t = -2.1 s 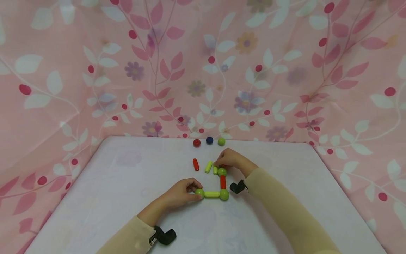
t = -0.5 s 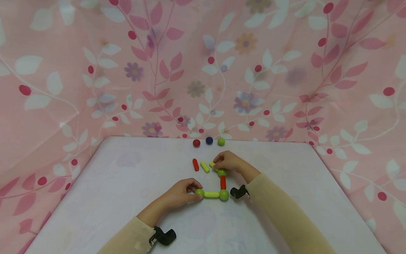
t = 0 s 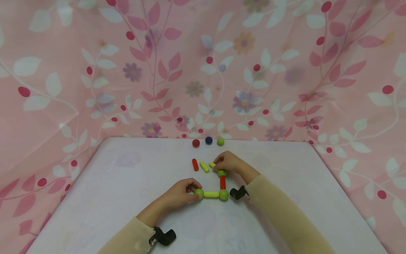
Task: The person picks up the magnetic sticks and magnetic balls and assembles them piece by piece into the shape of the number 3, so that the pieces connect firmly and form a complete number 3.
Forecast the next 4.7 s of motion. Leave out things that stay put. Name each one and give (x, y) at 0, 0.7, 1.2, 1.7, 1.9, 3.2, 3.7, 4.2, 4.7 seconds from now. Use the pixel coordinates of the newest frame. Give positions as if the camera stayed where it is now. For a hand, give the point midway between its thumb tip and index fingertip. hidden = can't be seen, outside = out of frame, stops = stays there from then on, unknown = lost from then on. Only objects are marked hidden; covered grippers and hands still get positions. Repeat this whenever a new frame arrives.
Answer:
yellow magnetic stick: (213, 166) (213, 164) (218, 161) stops
right hand: (212, 167) (212, 164) (216, 161) (219, 163) (219, 163) (219, 162) (219, 162) (219, 161) (224, 150)

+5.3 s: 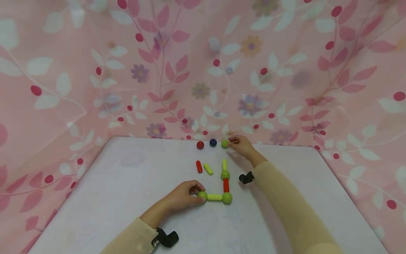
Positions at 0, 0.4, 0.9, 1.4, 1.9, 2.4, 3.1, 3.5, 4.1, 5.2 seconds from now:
green magnetic ball: (225, 144) (225, 144) (225, 145) (226, 147) (224, 151) (223, 154) stops
right hand: (227, 142) (225, 142) (223, 145) (224, 147) (221, 150) (220, 153) (220, 154) stops

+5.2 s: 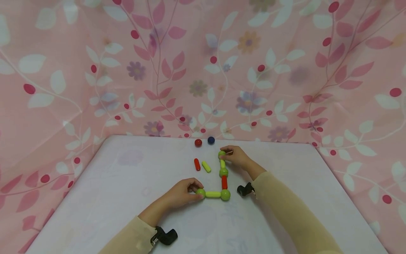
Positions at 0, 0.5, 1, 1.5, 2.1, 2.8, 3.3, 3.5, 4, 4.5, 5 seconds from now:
left hand: (202, 194) (202, 194) (202, 194) (201, 194) (200, 186) (203, 167) (205, 164) (205, 165) (206, 169) (206, 171) (206, 164)
right hand: (219, 154) (221, 155) (224, 160) (222, 166) stops

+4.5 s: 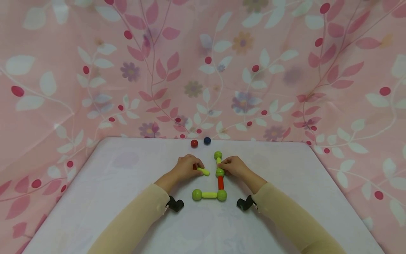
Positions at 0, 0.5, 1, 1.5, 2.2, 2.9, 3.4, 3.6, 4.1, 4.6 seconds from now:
yellow magnetic stick: (204, 171) (203, 164) (206, 152) (209, 152) (208, 154) stops
left hand: (202, 172) (202, 165) (205, 152) (207, 152) (206, 155) (206, 156) (205, 155) (203, 153) (195, 144) (193, 142)

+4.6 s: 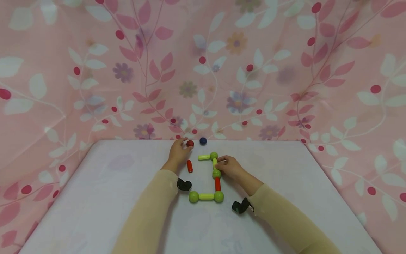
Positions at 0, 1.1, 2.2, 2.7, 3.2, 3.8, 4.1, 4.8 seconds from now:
red magnetic ball: (190, 144) (193, 151) (193, 155) stops
left hand: (188, 143) (194, 151) (195, 155) (195, 156) (195, 155) (194, 155) (191, 155) (189, 166)
right hand: (215, 164) (215, 163) (211, 154) stops

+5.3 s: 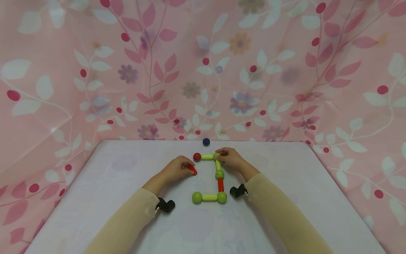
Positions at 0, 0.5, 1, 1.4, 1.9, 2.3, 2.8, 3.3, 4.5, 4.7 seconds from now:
red magnetic stick: (192, 169) (193, 171) (194, 173) (200, 173) (207, 173) stops
left hand: (192, 171) (191, 172) (193, 174) (198, 175) (205, 176) (207, 176) (208, 176) (208, 168) (206, 141) (207, 142)

